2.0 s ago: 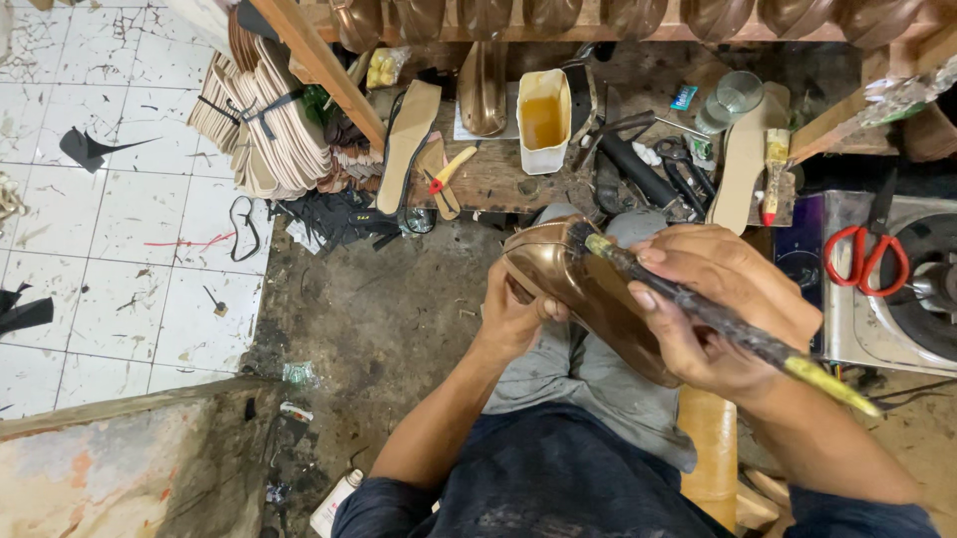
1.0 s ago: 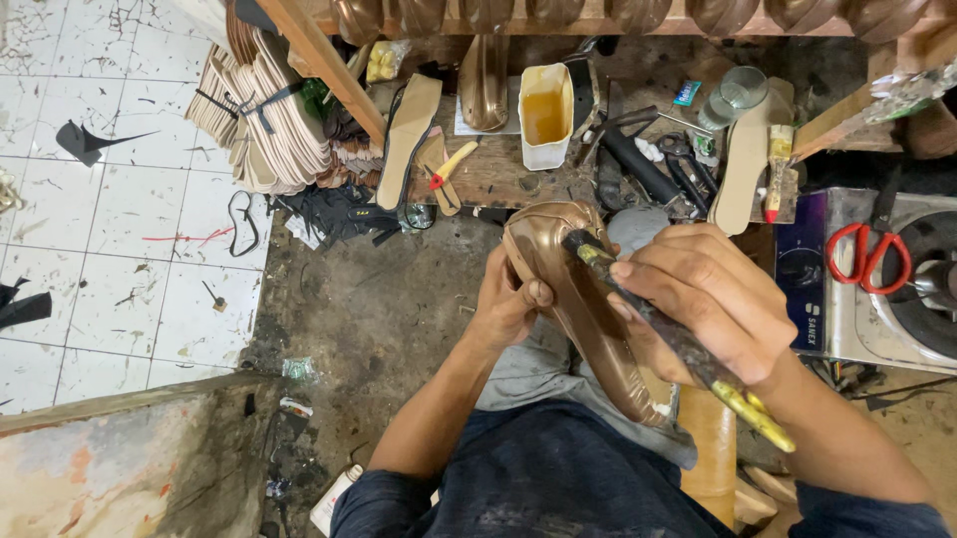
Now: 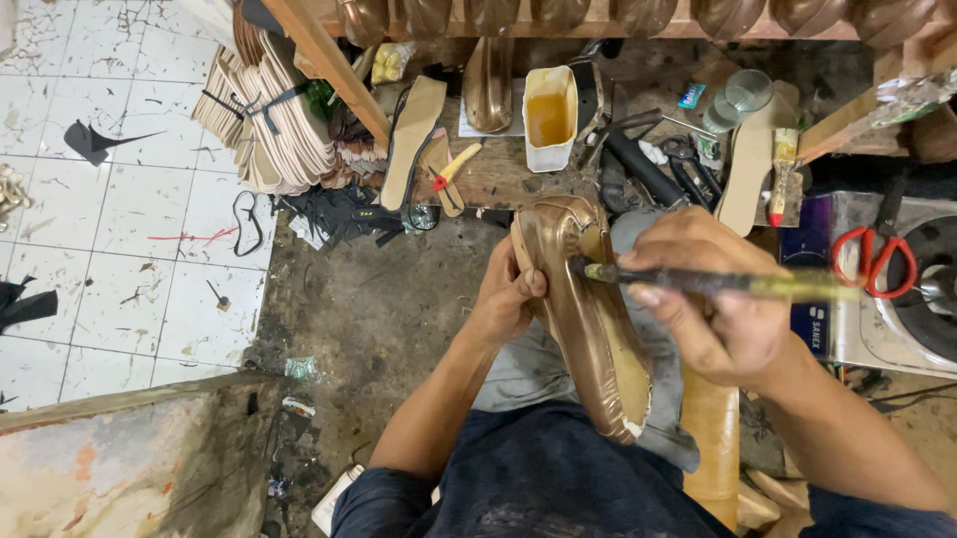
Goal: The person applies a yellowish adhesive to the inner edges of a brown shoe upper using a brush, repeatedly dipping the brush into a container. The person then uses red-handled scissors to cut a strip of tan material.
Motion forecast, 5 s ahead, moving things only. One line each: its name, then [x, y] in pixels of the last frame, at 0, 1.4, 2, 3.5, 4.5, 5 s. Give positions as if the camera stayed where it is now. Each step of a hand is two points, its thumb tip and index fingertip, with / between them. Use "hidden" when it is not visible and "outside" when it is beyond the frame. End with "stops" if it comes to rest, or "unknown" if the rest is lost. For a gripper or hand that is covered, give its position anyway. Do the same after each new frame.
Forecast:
brown shoe on a last: [586, 317] [571, 305] [528, 311] [530, 286] [541, 297] [545, 298]
black and yellow glue brush: [706, 282] [691, 279] [565, 98] [626, 243] [622, 277] [623, 269]
left hand: [535, 281]/[558, 223] [526, 282]/[543, 219] [466, 270]/[505, 253] [478, 257]/[501, 208] [493, 247]/[520, 213] [490, 251]/[524, 212]
right hand: [634, 274]/[640, 250] [633, 255]/[634, 239] [555, 127]/[559, 111] [581, 215]/[589, 190] [586, 263]/[589, 219] [586, 242]/[589, 211]

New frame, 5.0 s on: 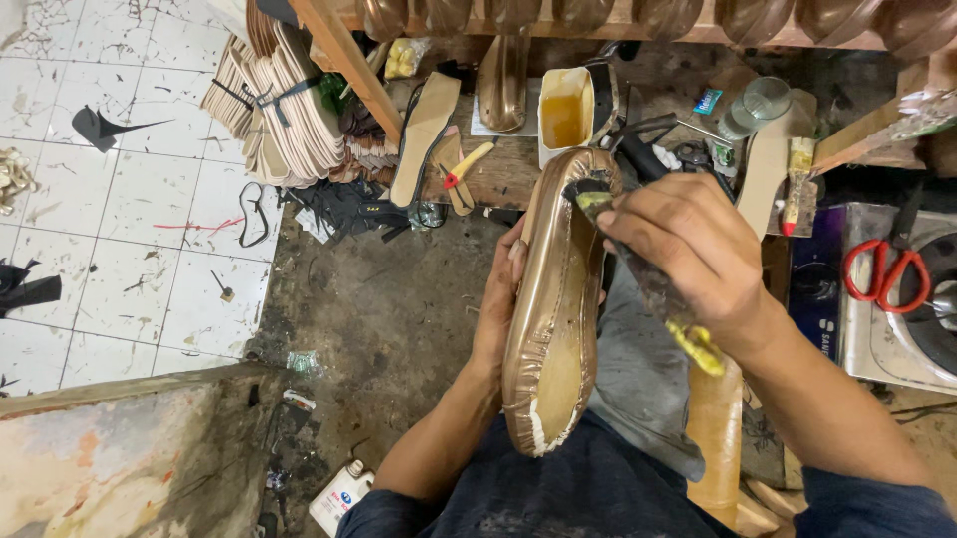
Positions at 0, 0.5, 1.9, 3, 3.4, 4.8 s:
brown shoe on a last: [558, 302] [554, 298] [518, 256] [488, 267] [637, 267] [804, 286]
black and yellow glue brush: [649, 278] [641, 309] [550, 321] [551, 127] stops
left hand: [505, 253]/[538, 214] [509, 245]/[538, 213] [486, 219]/[541, 220] [454, 236]/[502, 220] [568, 245]/[622, 226] [725, 386]/[704, 277]
right hand: [605, 247]/[611, 216] [610, 283]/[603, 251] [563, 322]/[532, 304] [572, 116]/[575, 98] [609, 375]/[624, 343] [785, 397]/[790, 313]

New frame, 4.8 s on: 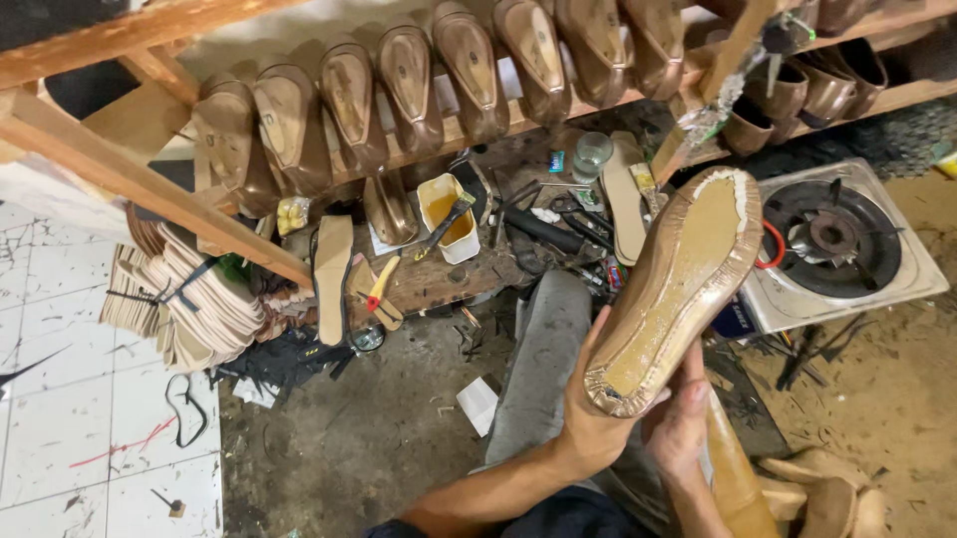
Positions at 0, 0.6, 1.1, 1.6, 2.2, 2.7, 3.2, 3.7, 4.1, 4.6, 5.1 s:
brown shoe on a last: [674, 288] [557, 278] [393, 316] [328, 226] [326, 221] [324, 216] [340, 222] stops
red-handled scissors: [767, 244] [767, 244] [767, 244] [767, 244] [767, 244] [767, 244] [767, 244] [767, 244] [767, 244] [745, 228] [760, 254]
left hand: [662, 396]/[602, 310] [596, 364]/[520, 317] [454, 373]/[381, 368] [345, 222]/[314, 221] [337, 211]/[323, 209] [328, 219]/[318, 214] [355, 244]/[337, 235] [360, 270]/[324, 262] [486, 338]/[480, 319] [591, 309]/[595, 290] [589, 321]/[599, 302]
right hand: [705, 388]/[680, 312] [623, 342]/[590, 300] [637, 326]/[625, 298] [619, 323]/[615, 307] [604, 322]/[605, 306] [609, 323]/[610, 307] [604, 324]/[605, 307] [607, 324]/[609, 306] [628, 324]/[630, 309] [739, 272]/[745, 257] [750, 288]/[774, 266]

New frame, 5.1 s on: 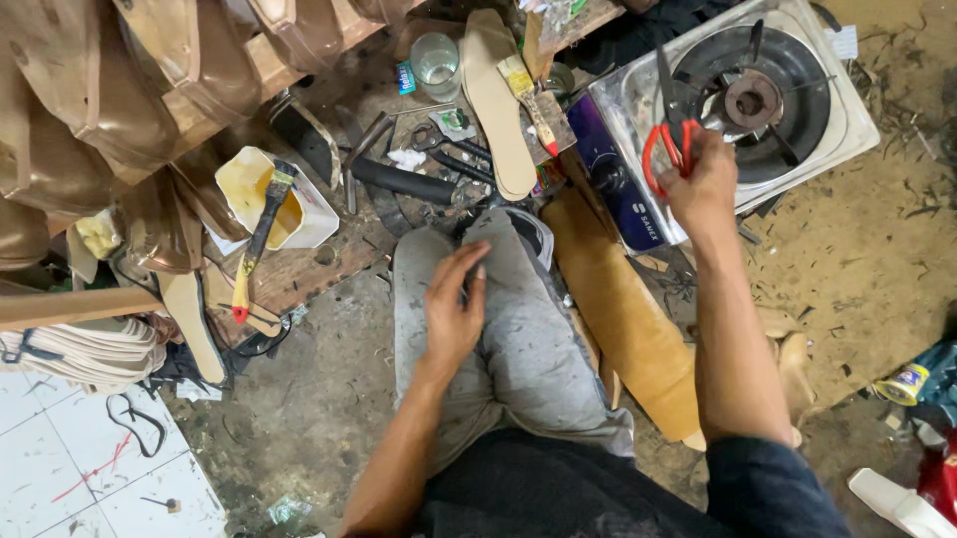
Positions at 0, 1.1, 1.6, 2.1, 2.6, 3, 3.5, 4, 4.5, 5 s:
red-handled scissors: [671, 134] [758, 382] [840, 163] [628, 311] [525, 398] [501, 380] [494, 363] [481, 342] [464, 324] [525, 334]
long tan sheet of material: [625, 317] [644, 358] [661, 295] [615, 185] [611, 188] [597, 186] [600, 187] [601, 188] [604, 183] [624, 172]
narrow tan strip: hidden hidden hidden hidden hidden hidden hidden hidden [452, 284] [361, 174]
left hand: [478, 273]/[483, 250] [560, 328]/[537, 262] [537, 323]/[542, 312] [449, 274]/[434, 248] [463, 284]/[430, 245] [453, 284]/[421, 246] [458, 293]/[428, 255] [456, 289]/[434, 258] [454, 297]/[433, 265] [418, 252]/[371, 227]
right hand: [668, 172]/[694, 139] [717, 381]/[734, 382] [821, 191]/[848, 164] [607, 313]/[614, 290] [537, 376]/[526, 393] [516, 358]/[511, 377] [503, 342]/[514, 370] [486, 316]/[507, 351] [466, 298]/[483, 330] [532, 308]/[541, 336]

